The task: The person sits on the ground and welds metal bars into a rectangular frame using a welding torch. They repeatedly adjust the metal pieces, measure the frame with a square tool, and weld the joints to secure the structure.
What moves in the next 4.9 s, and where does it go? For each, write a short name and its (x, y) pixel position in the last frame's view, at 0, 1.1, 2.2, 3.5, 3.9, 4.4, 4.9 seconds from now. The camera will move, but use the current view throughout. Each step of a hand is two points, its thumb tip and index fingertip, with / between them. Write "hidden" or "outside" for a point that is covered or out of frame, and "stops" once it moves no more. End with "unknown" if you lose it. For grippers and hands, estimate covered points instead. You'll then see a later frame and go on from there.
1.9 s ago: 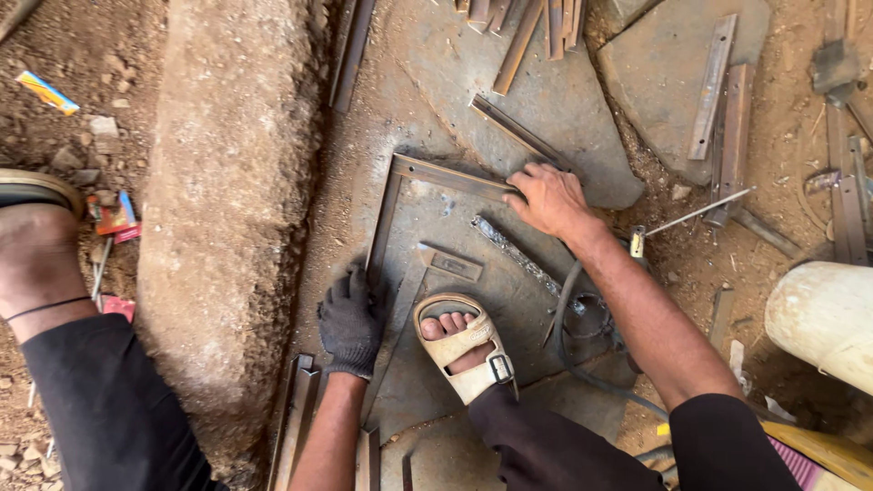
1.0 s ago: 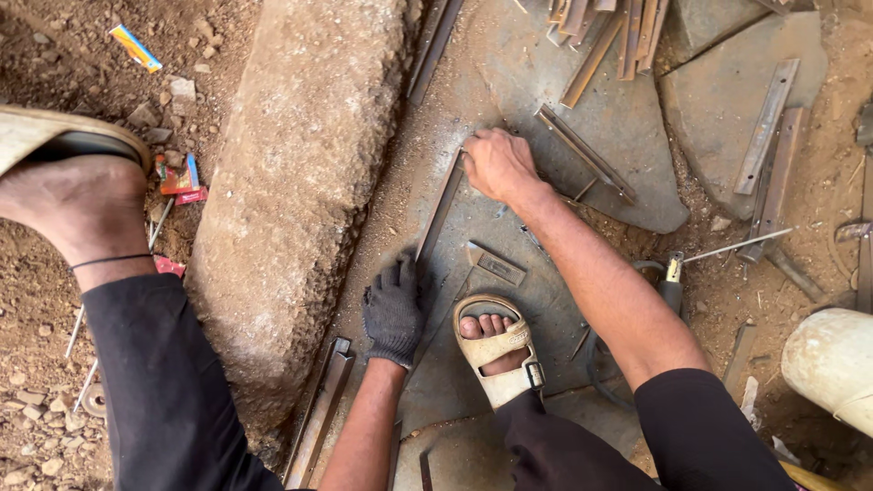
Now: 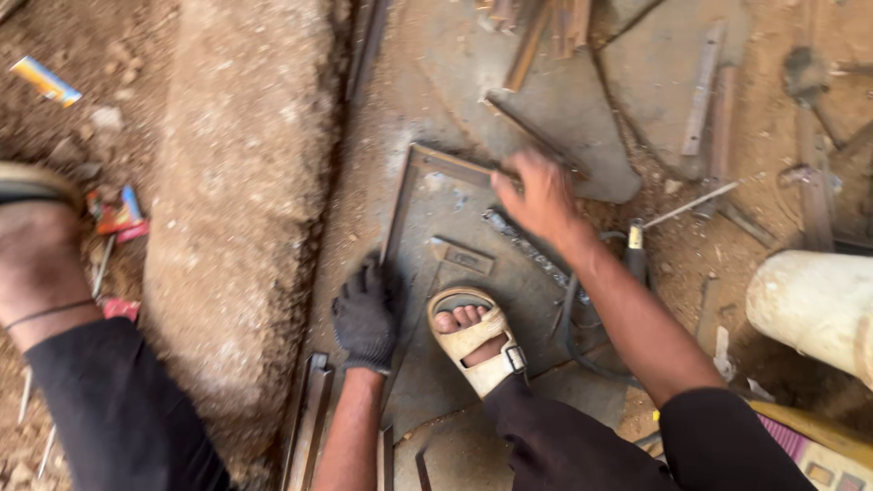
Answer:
welding electrode holder with rod: (636, 255) (636, 255) (636, 255) (636, 255) (636, 255) (644, 252) (637, 299)
spatter-covered metal grounding bar: (527, 247) (535, 234) (543, 226) (555, 219) stops
short rusty angle iron: (460, 165) (460, 165) (460, 165) (473, 166) stops
left hand: (396, 285)/(373, 256) (402, 281)/(374, 255) (401, 282)/(371, 252) (399, 281)/(375, 252) (386, 309)/(365, 289) (357, 332)/(351, 315) (402, 345)/(366, 317)
right hand: (494, 178)/(506, 167) (535, 253)/(548, 236) (536, 195)/(534, 164) (426, 156)/(425, 115) (604, 234)/(625, 207) (626, 259)/(659, 246) (631, 324)/(643, 288)

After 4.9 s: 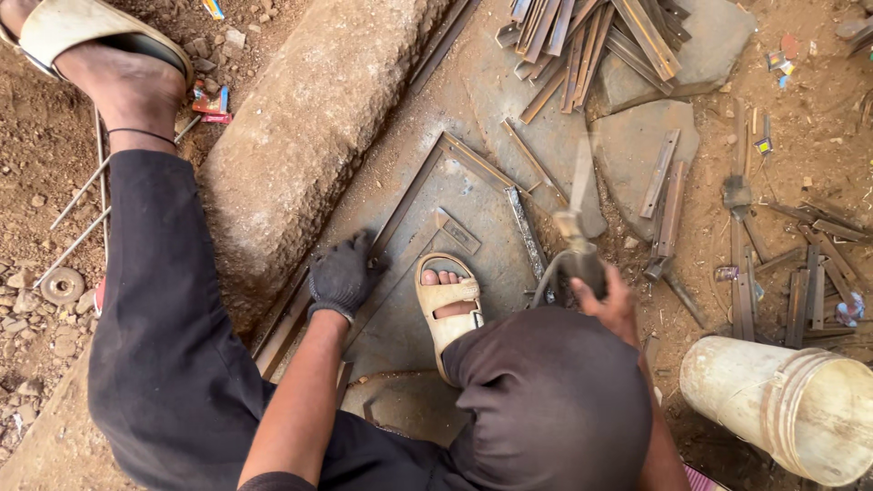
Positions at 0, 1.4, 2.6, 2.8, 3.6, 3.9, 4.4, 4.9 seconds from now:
welding electrode holder with rod: (582, 256) (491, 206) (490, 226) (453, 252) (474, 246) (463, 256) (494, 228) (491, 212)
left hand: (385, 262)/(364, 232) (370, 251)/(367, 227) (376, 252)/(368, 228) stops
right hand: (575, 282)/(588, 264) (499, 225)/(499, 219) (501, 247)/(501, 246) (466, 277)/(479, 256) (486, 264)/(490, 252) (474, 279)/(482, 255) (501, 259)/(515, 238) (499, 231)/(503, 227)

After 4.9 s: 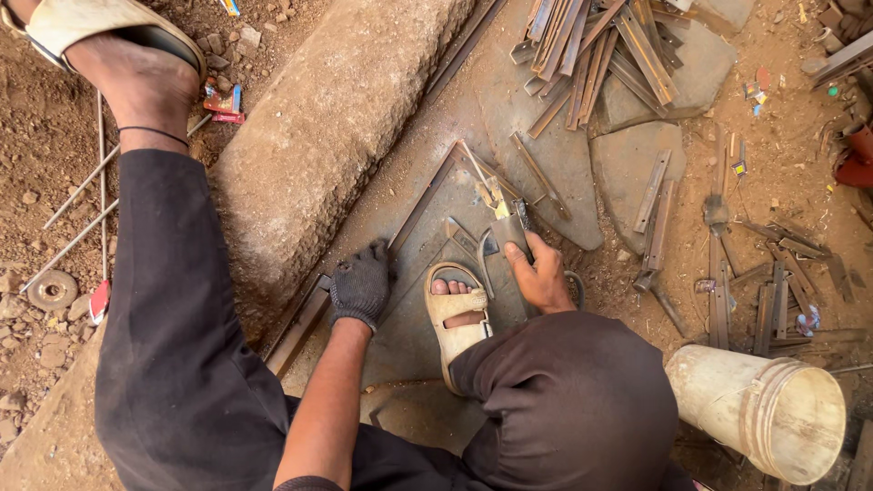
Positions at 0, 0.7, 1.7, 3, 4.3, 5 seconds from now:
right hand: (510, 245)/(511, 241) (508, 242)/(512, 236) (510, 237)/(511, 229) stops

